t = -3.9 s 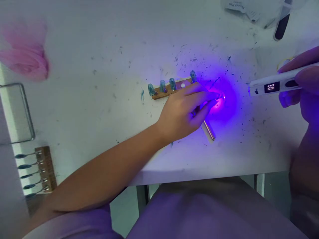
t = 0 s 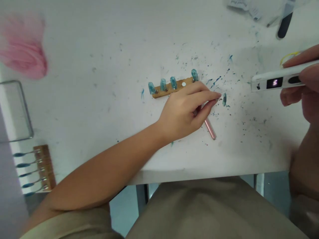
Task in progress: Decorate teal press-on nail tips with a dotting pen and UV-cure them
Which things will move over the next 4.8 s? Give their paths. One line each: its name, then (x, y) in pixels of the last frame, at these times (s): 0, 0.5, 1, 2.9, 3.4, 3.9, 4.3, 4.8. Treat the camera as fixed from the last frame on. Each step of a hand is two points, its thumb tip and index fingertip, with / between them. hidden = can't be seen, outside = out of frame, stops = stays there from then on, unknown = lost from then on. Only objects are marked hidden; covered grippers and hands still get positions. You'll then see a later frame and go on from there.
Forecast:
teal nail tip on metal stand: (224, 100) (224, 99) (225, 98) (199, 87) (203, 108) (212, 126) (211, 126) (221, 130)
left hand: (215, 100)/(224, 102) (214, 100)/(223, 102) (216, 101)/(222, 101) (196, 103)/(199, 93) (208, 118)/(203, 109) (218, 138)/(216, 116) (220, 143)/(210, 117) (186, 110)/(183, 119)

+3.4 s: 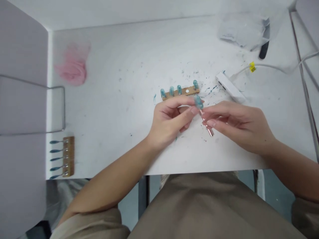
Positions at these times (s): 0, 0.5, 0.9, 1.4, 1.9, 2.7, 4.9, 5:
wooden nail tip holder with teal tips: (181, 94) (181, 94) (181, 94) (181, 94) (181, 94) (191, 93) (210, 102) (211, 103)
teal nail tip on metal stand: (198, 102) (207, 118) (206, 119) (213, 121) (212, 119) (224, 100) (225, 88) (226, 89)
teal nail tip on metal stand: (179, 90) (179, 90) (179, 90) (179, 90) (179, 90) (193, 86) hidden hidden
left hand: (202, 109)/(199, 104) (211, 127)/(209, 110) (212, 130)/(205, 112) (187, 102)/(185, 110) (163, 104)/(142, 61) (186, 110)/(169, 76) (204, 130)/(177, 102) (206, 138)/(178, 103)
right hand: (207, 122)/(199, 117) (206, 121)/(202, 124) (206, 122)/(201, 125) (210, 118)/(209, 124) (212, 117)/(209, 122) (218, 106)/(220, 101) unknown

